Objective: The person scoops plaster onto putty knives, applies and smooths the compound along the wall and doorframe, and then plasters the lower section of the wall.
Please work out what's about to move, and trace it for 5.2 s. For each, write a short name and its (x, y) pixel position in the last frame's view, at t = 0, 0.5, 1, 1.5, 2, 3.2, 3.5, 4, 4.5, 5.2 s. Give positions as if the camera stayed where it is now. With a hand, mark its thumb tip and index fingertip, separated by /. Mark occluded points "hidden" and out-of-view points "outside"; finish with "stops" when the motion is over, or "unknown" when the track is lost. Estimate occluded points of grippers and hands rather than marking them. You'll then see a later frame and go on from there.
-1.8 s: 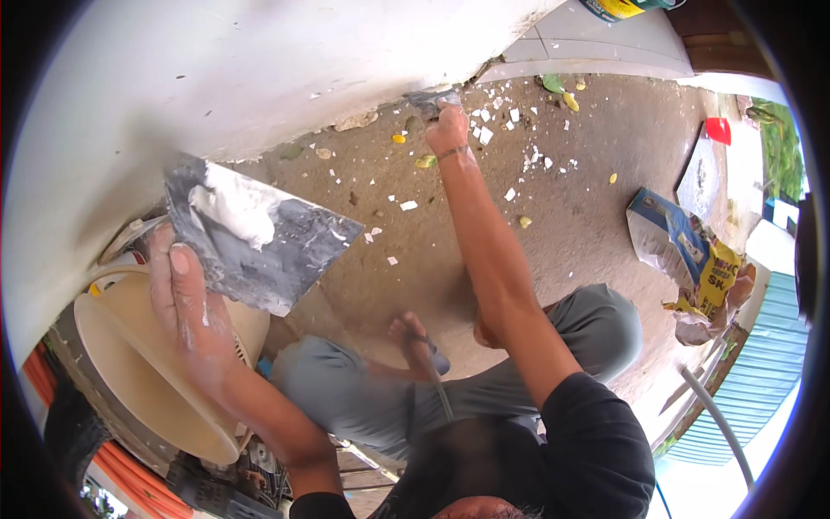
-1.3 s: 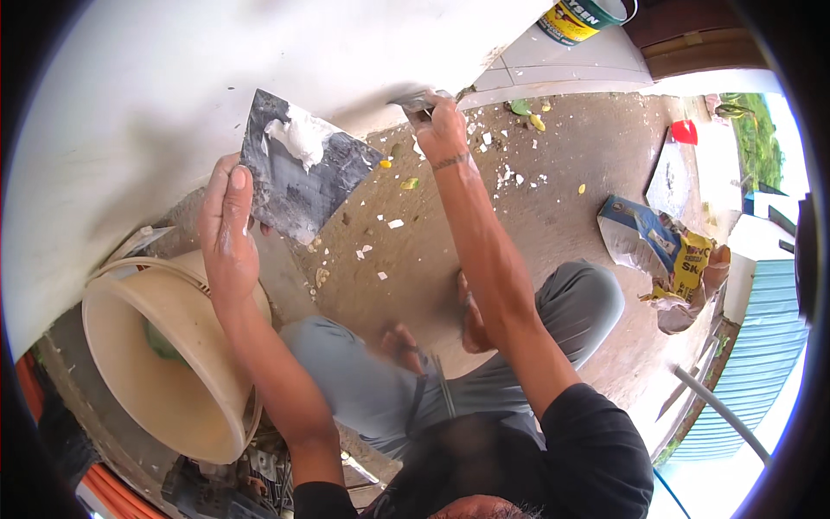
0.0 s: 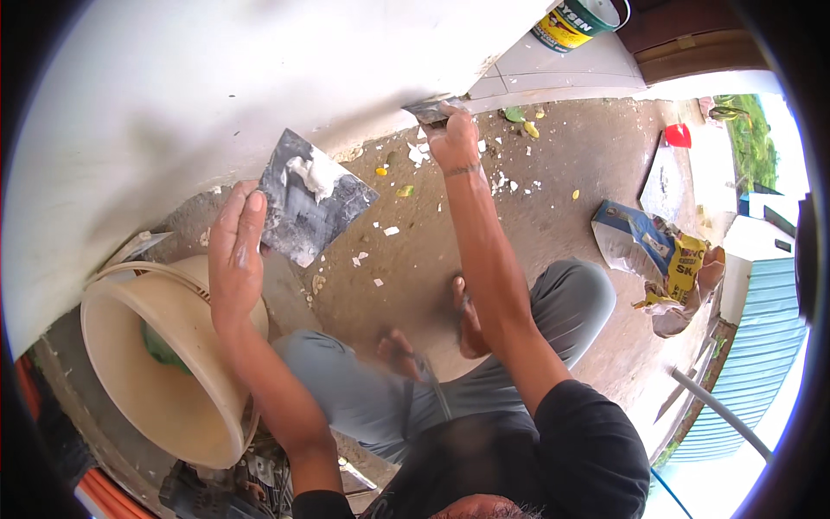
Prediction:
wide metal putty blade: (311, 197) (294, 182) (294, 210) (294, 212) (313, 186) (304, 189) (299, 195) (300, 211) (303, 217) (314, 222)
metal putty knife: (432, 112) (472, 127) (406, 105) (416, 137) (432, 100) (464, 72) (466, 114) (446, 122) (428, 122) (415, 138)
left hand: (263, 194)/(262, 185) (247, 179)/(261, 185) (235, 211)/(235, 199) (232, 211)/(244, 206) (267, 178)/(274, 179) (252, 181)/(255, 174) (253, 189)/(257, 188) (247, 212)/(249, 200) (249, 213)/(254, 210) (255, 219)/(258, 208)
right hand: (445, 102)/(439, 96) (491, 125)/(482, 112) (392, 114)/(414, 98) (424, 134)/(422, 128) (445, 93)/(438, 83) (480, 72)/(469, 62) (467, 115)/(476, 100) (442, 128)/(451, 106) (419, 136)/(433, 113) (424, 133)/(418, 126)

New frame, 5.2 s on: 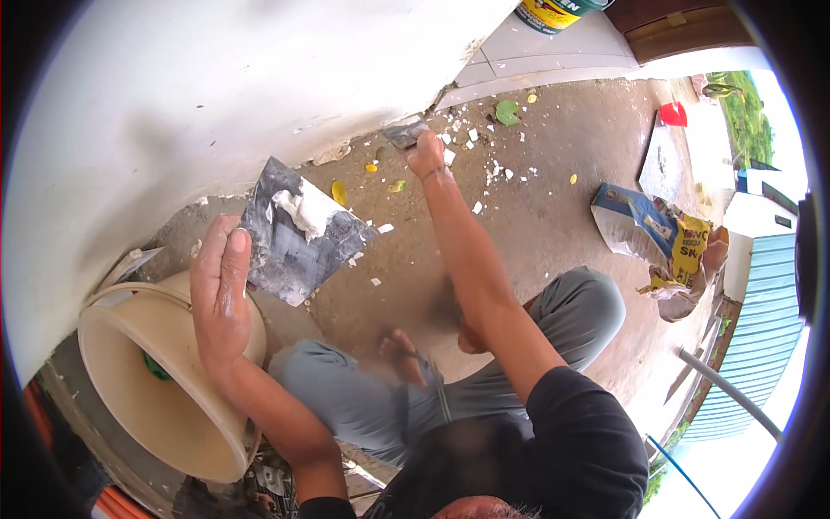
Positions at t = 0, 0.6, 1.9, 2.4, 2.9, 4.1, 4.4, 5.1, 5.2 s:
wide metal putty blade: (300, 230) (301, 187) (374, 185) (378, 186) (330, 153) (248, 266) (271, 247) (254, 249) (263, 250)
metal putty knife: (405, 132) (442, 44) (430, 199) (396, 180) (475, 175) (428, 89) (395, 115) (419, 90) (386, 109)
left hand: (238, 232)/(242, 219) (253, 182)/(265, 182) (343, 180)/(353, 167) (364, 172)/(370, 166) (284, 155)/(306, 152) (194, 272)/(196, 261) (214, 246)/(210, 228) (196, 254)/(193, 238) (197, 250)/(198, 237)
right hand: (413, 127)/(408, 119) (467, 38)/(453, 25) (459, 230)/(439, 189) (444, 226)/(423, 191) (491, 192)/(490, 172) (411, 102)/(438, 83) (392, 144)/(411, 112) (399, 116)/(430, 86) (382, 136)/(408, 104)

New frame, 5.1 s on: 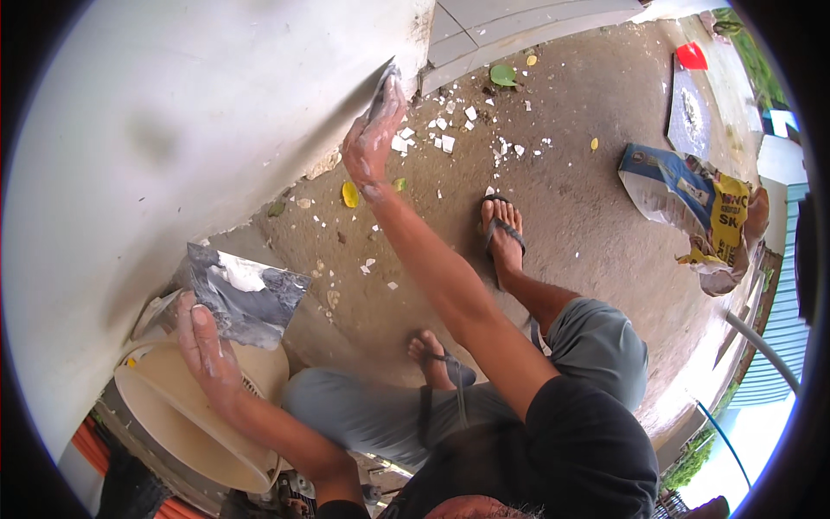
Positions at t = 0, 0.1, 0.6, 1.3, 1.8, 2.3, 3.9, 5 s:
wide metal putty blade: (244, 295) (254, 293) (249, 297) (260, 302) (246, 315) (238, 323) (251, 281) (209, 268)
metal putty knife: (383, 86) (352, 116) (415, 76) (354, 118) (409, 75) (406, 93) (419, 111) (369, 153)
left hand: (190, 316)/(190, 296) (191, 310)/(194, 293) (197, 317)/(193, 298) (197, 317)/(194, 298) (195, 336)/(192, 315) (195, 346)/(187, 322) (188, 314)/(201, 294) (165, 293)/(191, 261)
right hand: (369, 119)/(392, 80) (356, 145)/(373, 105) (390, 103)/(414, 70) (347, 148)/(366, 107) (381, 97)/(412, 67) (384, 119)/(412, 85) (410, 113)/(403, 94) (378, 156)/(371, 145)

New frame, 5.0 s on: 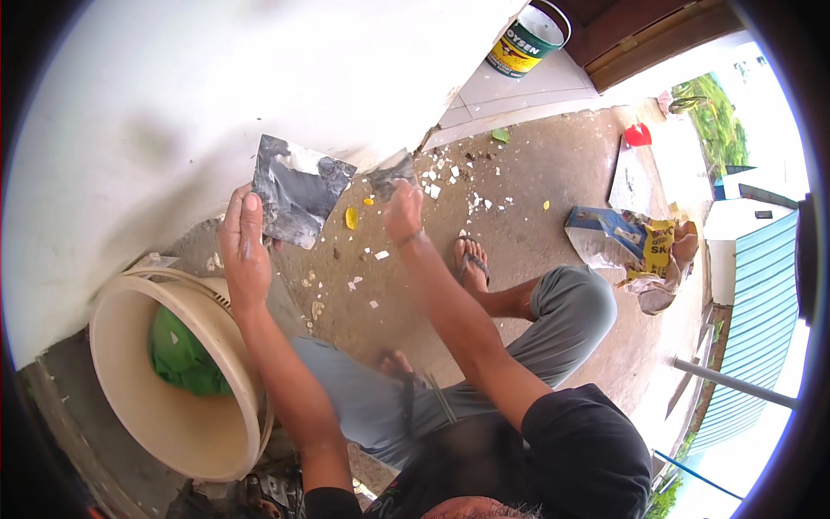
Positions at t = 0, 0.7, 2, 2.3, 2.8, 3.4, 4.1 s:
wide metal putty blade: (297, 189) (285, 173) (416, 199) (386, 183) (412, 199) (322, 174) (244, 202)
metal putty knife: (392, 176) (414, 148) (451, 212) (463, 204) (454, 192) (474, 195) (380, 189)
left hand: (251, 191)/(273, 184) (241, 181)/(262, 176) (389, 196)/(405, 187) (355, 186)/(364, 178) (392, 203)/(389, 189) (286, 182)/(302, 176) (252, 224)/(242, 206)
right hand: (400, 179)/(393, 171) (423, 151)/(417, 143) (473, 206)/(458, 188) (488, 216)/(483, 197) (462, 213)/(457, 194) (495, 209)/(490, 194) (389, 190)/(388, 183)

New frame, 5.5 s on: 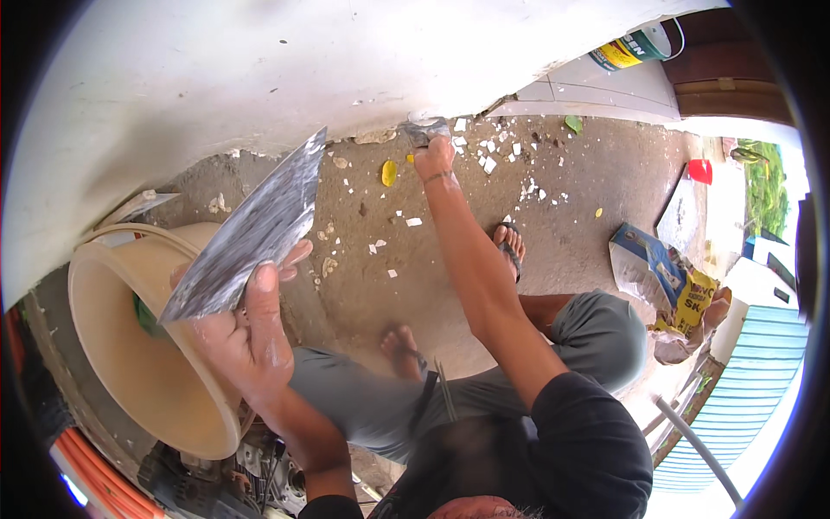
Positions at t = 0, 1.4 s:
wide metal putty blade: (257, 234) (291, 209)
metal putty knife: (425, 131) (452, 111)
left hand: (259, 262)/(239, 235) (285, 242)/(282, 224)
right hand: (424, 146)/(426, 137) (456, 101)/(455, 93)

